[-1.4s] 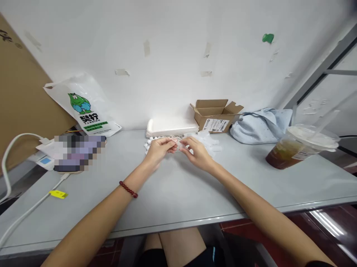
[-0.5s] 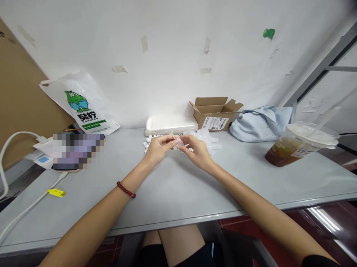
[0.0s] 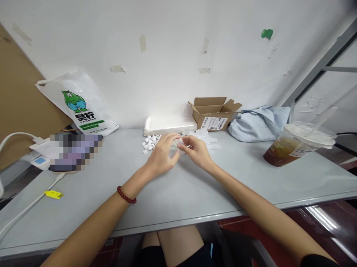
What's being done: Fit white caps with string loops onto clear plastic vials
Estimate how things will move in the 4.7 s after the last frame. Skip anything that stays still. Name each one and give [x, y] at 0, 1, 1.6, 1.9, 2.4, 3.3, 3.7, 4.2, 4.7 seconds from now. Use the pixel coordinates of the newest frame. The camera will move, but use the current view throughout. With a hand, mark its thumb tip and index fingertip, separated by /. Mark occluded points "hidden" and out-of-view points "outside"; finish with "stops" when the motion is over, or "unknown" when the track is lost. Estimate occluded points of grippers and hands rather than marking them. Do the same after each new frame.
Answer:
clear plastic vial: [179, 144] [148, 169] [145, 171] stops
clear plastic vial: hidden hidden hidden hidden hidden [187, 145] [179, 144] [176, 147] [176, 148]
white cap with string loop: hidden hidden hidden hidden hidden [170, 127] [171, 147] stops
left hand: [179, 150]/[182, 139] [148, 173]/[155, 163] [144, 160]/[145, 155] [145, 153]/[143, 150] [170, 138]/[172, 139] [172, 126]/[173, 127] [177, 141]/[173, 142] [175, 144]/[174, 145] [176, 144]/[175, 144]
right hand: [178, 145]/[180, 142] [164, 175]/[161, 168] [165, 174]/[162, 168] [167, 169]/[164, 166] [188, 148]/[192, 143] [189, 148]/[190, 147] [180, 146]/[178, 143] [177, 150]/[175, 147] [176, 152]/[173, 142]

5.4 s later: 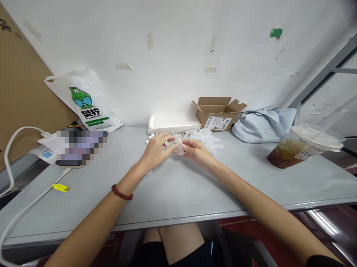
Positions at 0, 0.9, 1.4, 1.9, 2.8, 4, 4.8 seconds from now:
clear plastic vial: [180, 147] [158, 166] stops
left hand: [178, 145]/[179, 140] [159, 172]/[162, 160] [156, 177]/[159, 160] [152, 175]/[153, 160] [156, 177]/[156, 161] [156, 152]/[156, 149] [182, 141]/[182, 142]
right hand: [181, 145]/[178, 143] [163, 171]/[161, 164] [156, 180]/[159, 163] [157, 179]/[159, 163] [156, 179]/[160, 163] [170, 154]/[171, 148] [193, 145]/[184, 142]

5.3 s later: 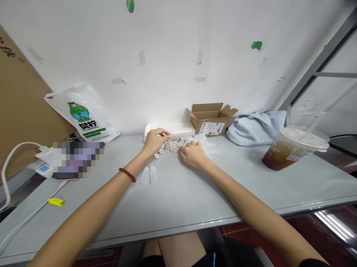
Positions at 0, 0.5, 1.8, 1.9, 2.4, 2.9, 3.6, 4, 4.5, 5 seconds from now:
clear plastic vial: hidden [184, 147] [167, 154] [165, 155] [169, 155] [169, 158] [160, 168] [158, 173] stops
white cap with string loop: [169, 135] [150, 150] [163, 149] [162, 150] hidden hidden hidden hidden hidden hidden
left hand: [171, 136]/[171, 137] [155, 146]/[152, 145] [166, 148]/[167, 149] [167, 150]/[168, 150] [172, 153]/[170, 153] [172, 162]/[174, 154] [162, 177]/[163, 162] [162, 183]/[164, 168] [149, 183]/[151, 166] [150, 183]/[151, 165]
right hand: [181, 151]/[183, 152] [183, 147]/[182, 145] [170, 156]/[171, 155] [168, 157]/[171, 155] [168, 159]/[168, 154] [170, 154]/[167, 155] [163, 171]/[163, 166] [162, 184]/[161, 169] [160, 185]/[157, 169] [157, 186]/[157, 166]

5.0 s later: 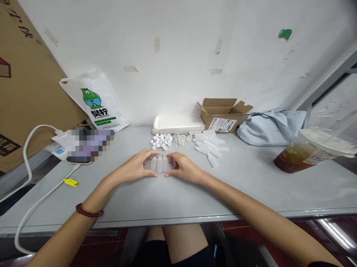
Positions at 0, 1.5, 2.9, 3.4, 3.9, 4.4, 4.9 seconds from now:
clear plastic vial: hidden [199, 147] [186, 144] [186, 144] [187, 143] [190, 144] [180, 155]
left hand: [158, 174]/[160, 156] [177, 139]/[179, 143] [184, 140]/[186, 143] [186, 140]/[186, 148] [186, 142]/[186, 150] [191, 149]/[190, 137] [180, 161]/[179, 149]
right hand: [165, 177]/[165, 158] [202, 149]/[199, 148] [187, 148]/[185, 140] [187, 145]/[185, 141] [186, 143]/[185, 140] [189, 138]/[185, 138] [181, 152]/[178, 154]

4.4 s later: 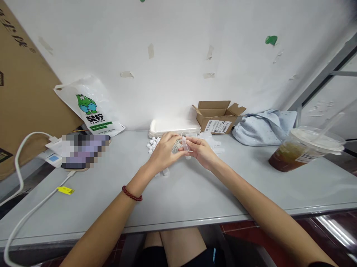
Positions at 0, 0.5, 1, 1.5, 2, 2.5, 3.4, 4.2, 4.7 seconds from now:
clear plastic vial: [185, 147] [176, 158] [171, 165] [170, 166] stops
left hand: [186, 151]/[185, 139] [177, 164]/[175, 152] [172, 172]/[169, 162] [160, 176]/[160, 147] [157, 175]/[157, 157] [155, 174]/[156, 157] [158, 177]/[152, 147] [159, 148]/[158, 145] [179, 145]/[178, 148]
right hand: [184, 140]/[181, 140] [177, 155]/[175, 157] [177, 163]/[172, 161] [173, 178]/[170, 165] [169, 176]/[167, 161] [167, 178]/[166, 160] [166, 177]/[165, 160] [171, 162]/[173, 152] [186, 153]/[189, 155]

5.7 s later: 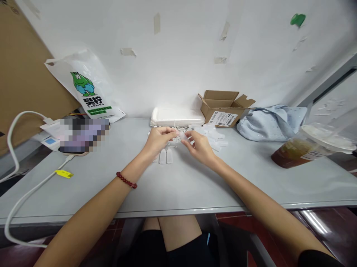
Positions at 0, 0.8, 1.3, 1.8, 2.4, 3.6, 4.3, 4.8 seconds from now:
clear plastic vial: [182, 136] [183, 136] [186, 134] [183, 136] [180, 143] [176, 155] stops
right hand: [183, 141]/[183, 138] [182, 141]/[181, 132] [185, 139]/[185, 131] [183, 141]/[183, 133] [177, 146]/[181, 143] [180, 152]/[176, 153] [180, 153]/[176, 154] [193, 142]/[191, 145]

